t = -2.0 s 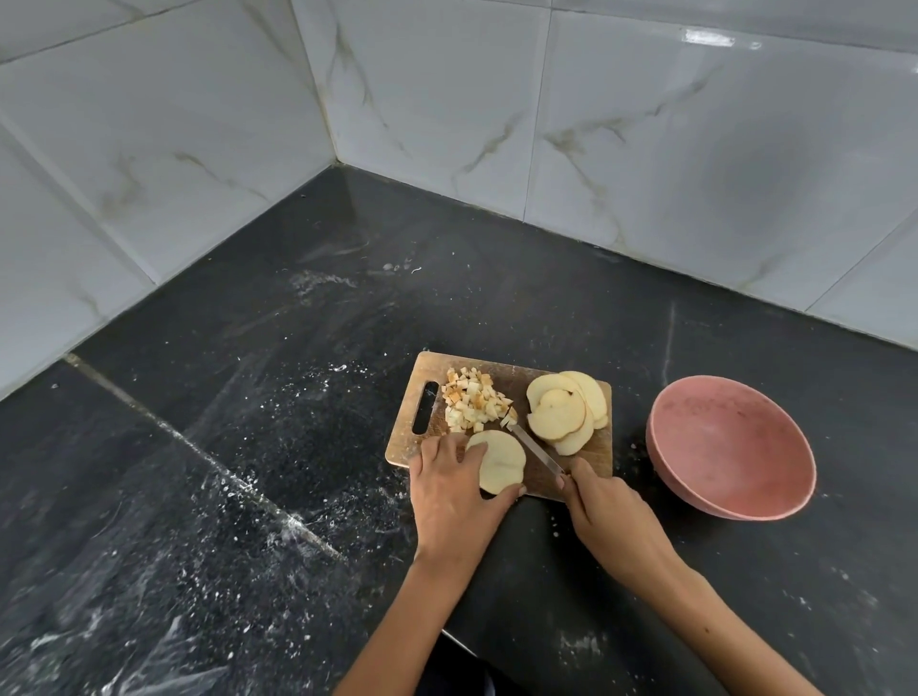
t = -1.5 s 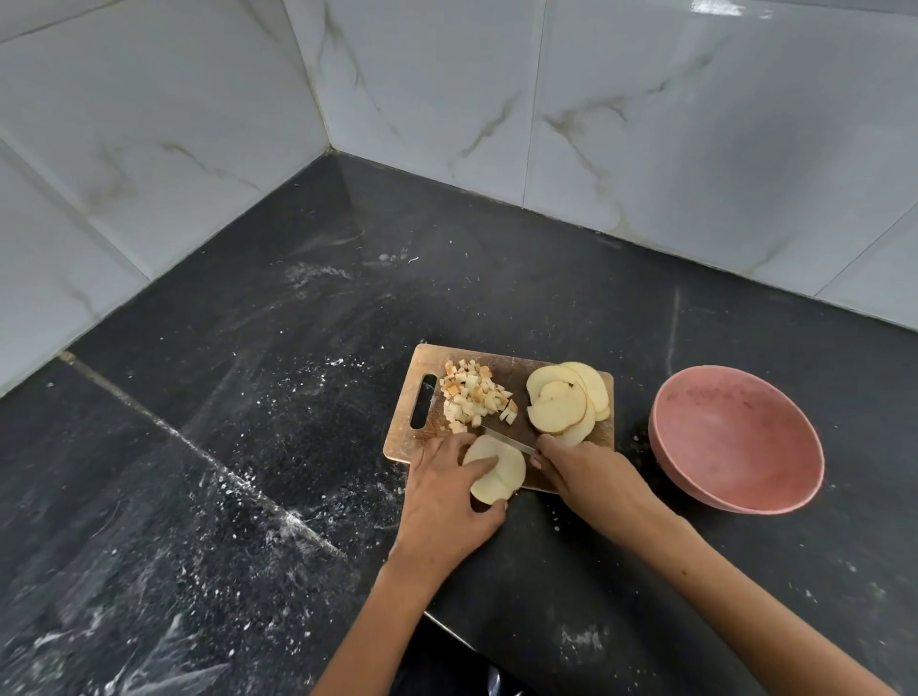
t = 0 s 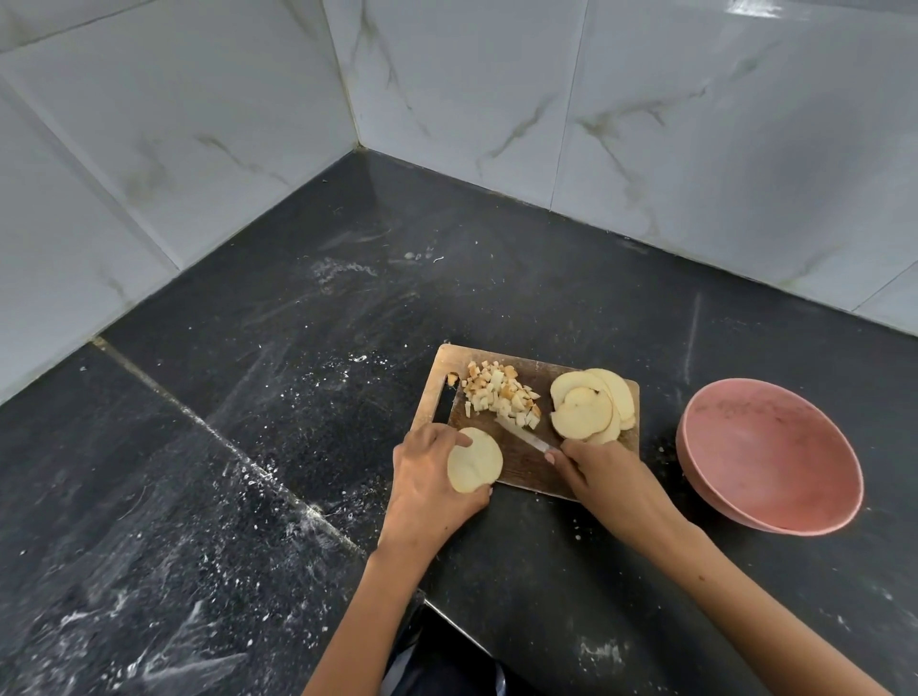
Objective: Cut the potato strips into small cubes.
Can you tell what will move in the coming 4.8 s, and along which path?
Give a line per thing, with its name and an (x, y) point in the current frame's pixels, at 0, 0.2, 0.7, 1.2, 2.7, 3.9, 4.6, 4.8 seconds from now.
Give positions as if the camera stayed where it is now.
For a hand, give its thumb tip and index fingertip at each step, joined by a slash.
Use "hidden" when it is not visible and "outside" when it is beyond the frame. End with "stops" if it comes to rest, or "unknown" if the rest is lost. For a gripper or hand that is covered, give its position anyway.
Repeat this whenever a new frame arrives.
small knife with yellow striped handle: (539, 443) (543, 437) (542, 425) (542, 424) (490, 426) (508, 418) (545, 415) (518, 426)
round potato slice: (473, 459) (474, 458) (474, 462) (474, 462) (474, 462) (474, 462) (472, 440) (475, 438)
left hand: (486, 486)/(467, 443) (492, 492)/(469, 445) (443, 389)/(450, 370) (453, 364)/(445, 354) (441, 401)/(450, 365) (454, 361)/(450, 345) (488, 463)/(469, 425) (493, 448)/(473, 417)
right hand: (547, 446)/(564, 474) (551, 440)/(564, 465) (548, 428)/(556, 463) (549, 428)/(555, 459) (497, 430)/(502, 419) (514, 430)/(519, 419) (539, 432)/(544, 434) (520, 437)/(526, 455)

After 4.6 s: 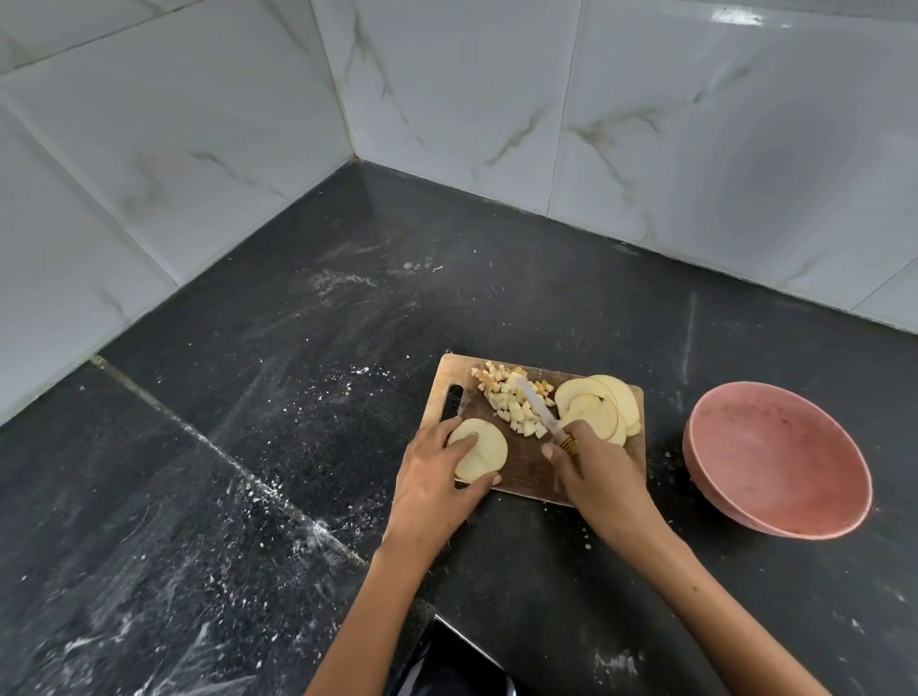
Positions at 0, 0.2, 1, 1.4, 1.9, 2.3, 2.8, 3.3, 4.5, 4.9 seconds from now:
small knife with yellow striped handle: (551, 423) (524, 435) (541, 477) (524, 456) (499, 443) (539, 485) (512, 451) (519, 469) (523, 484) (550, 486)
left hand: (495, 473)/(474, 435) (499, 458)/(478, 427) (494, 456)/(479, 424) (489, 460)/(480, 429) (482, 458)/(482, 435) (487, 458)/(479, 431) (490, 493)/(479, 470) (487, 475)/(475, 466) (485, 476)/(474, 470) (478, 478)/(472, 467)
right hand: (546, 441)/(551, 443) (527, 447)/(533, 464) (568, 517)/(556, 508) (522, 470)/(528, 480) (508, 472)/(506, 458) (571, 530)/(557, 513) (513, 463)/(516, 469) (540, 512)/(531, 487) (543, 527)/(535, 506) (548, 499)/(559, 516)

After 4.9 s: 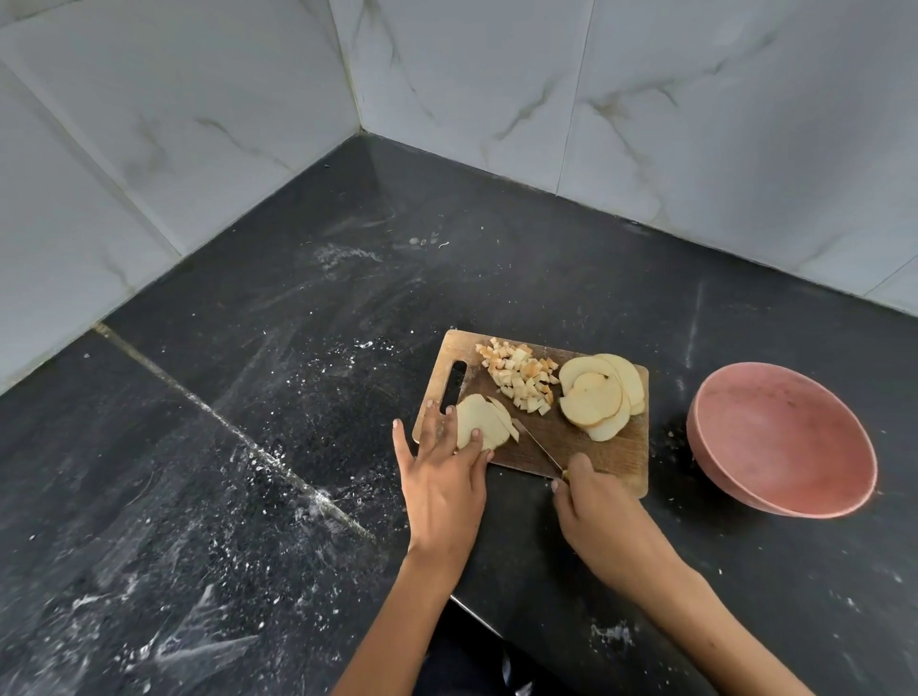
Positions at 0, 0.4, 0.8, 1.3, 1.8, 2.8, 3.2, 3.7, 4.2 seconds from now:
small knife with yellow striped handle: (552, 461) (499, 431) (492, 430) (544, 482) (494, 432) (501, 440) (486, 435) (498, 450) (531, 471)
right hand: (550, 473)/(560, 490) (504, 441)/(510, 443) (507, 453)/(502, 443) (563, 521)/(559, 503) (502, 446)/(505, 449) (505, 450)/(513, 460) (497, 449)/(494, 450) (523, 488)/(513, 468) (537, 482)/(555, 507)

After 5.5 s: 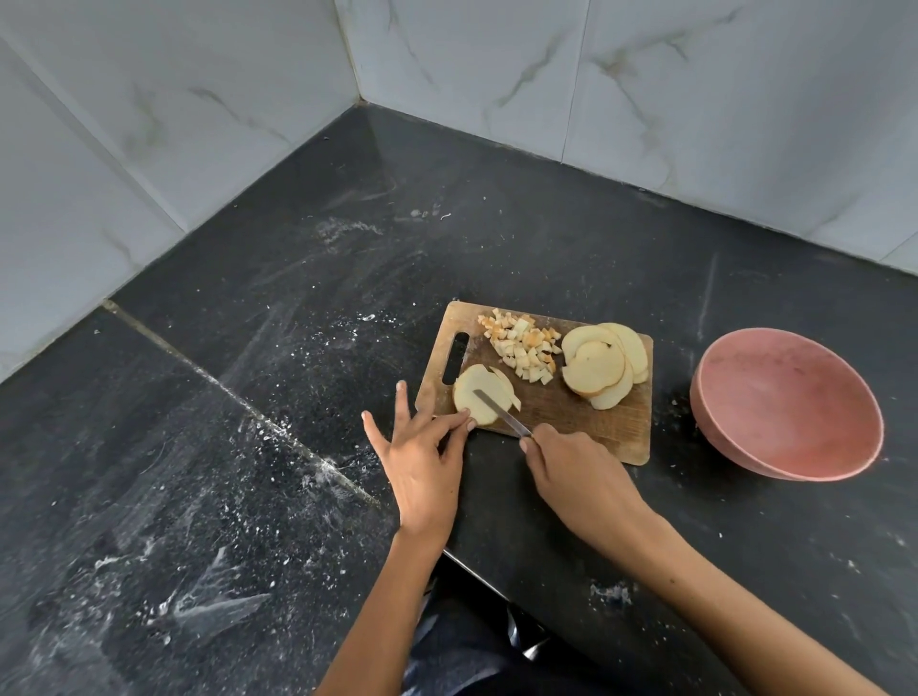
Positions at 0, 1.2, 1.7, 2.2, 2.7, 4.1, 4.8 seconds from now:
small knife with yellow striped handle: (516, 425) (528, 451) (486, 419) (484, 423) (524, 451) (572, 430) (534, 402)
left hand: (468, 423)/(468, 415) (463, 406)/(456, 404) (463, 409)/(455, 404) (460, 411)/(452, 404) (461, 411)/(453, 405) (487, 418)/(508, 390) (504, 412)/(494, 376)
right hand: (520, 433)/(532, 455) (544, 472)/(554, 480) (491, 428)/(505, 445) (506, 444)/(503, 437) (554, 482)/(551, 472) (574, 442)/(582, 475) (534, 422)/(538, 422)

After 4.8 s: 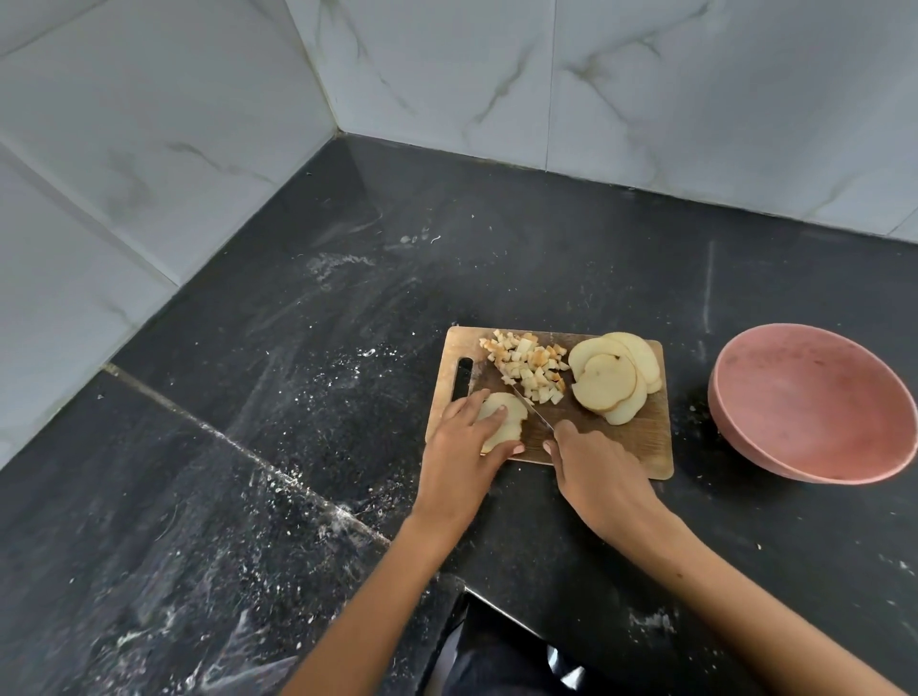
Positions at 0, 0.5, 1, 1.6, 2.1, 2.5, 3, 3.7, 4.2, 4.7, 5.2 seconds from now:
small knife with yellow striped handle: (546, 425) (561, 434) (569, 440) (574, 442) (563, 436) (558, 436) (540, 432) (543, 475) (551, 445) (521, 433) (548, 497)
left hand: (517, 438)/(502, 401) (511, 443)/(500, 398) (511, 448)/(500, 398) (507, 445)/(499, 398) (508, 445)/(502, 398) (510, 444)/(506, 397) (505, 447)/(506, 419) (509, 442)/(506, 423) stops
right hand: (549, 446)/(553, 445) (558, 446)/(571, 459) (570, 454)/(580, 471) (576, 454)/(592, 478) (564, 446)/(579, 467) (561, 445)/(576, 465) (538, 438)/(543, 463) (550, 506)/(552, 508) (548, 458)/(555, 483) (519, 453)/(523, 458) (560, 532)/(560, 541)

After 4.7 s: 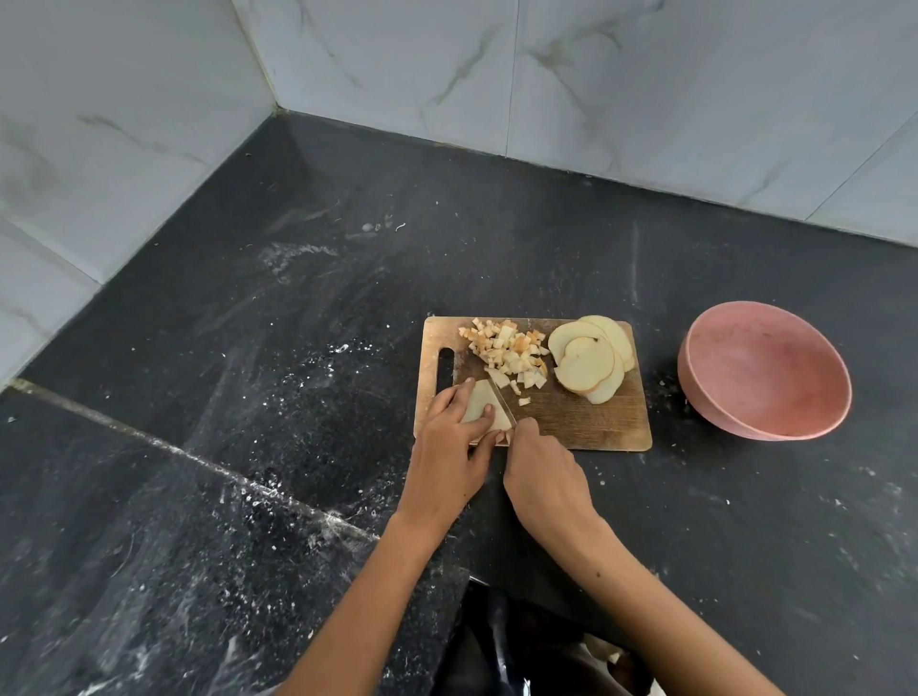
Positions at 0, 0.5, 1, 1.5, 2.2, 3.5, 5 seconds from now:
small knife with yellow striped handle: (512, 419) (543, 479) (527, 420) (507, 416) (536, 441) (524, 474) (537, 396)
right hand: (512, 439)/(515, 443) (558, 511)/(559, 519) (529, 433)/(537, 454) (506, 433)/(512, 440) (537, 455)/(546, 476) (532, 501)/(539, 515) (521, 441)/(543, 442)

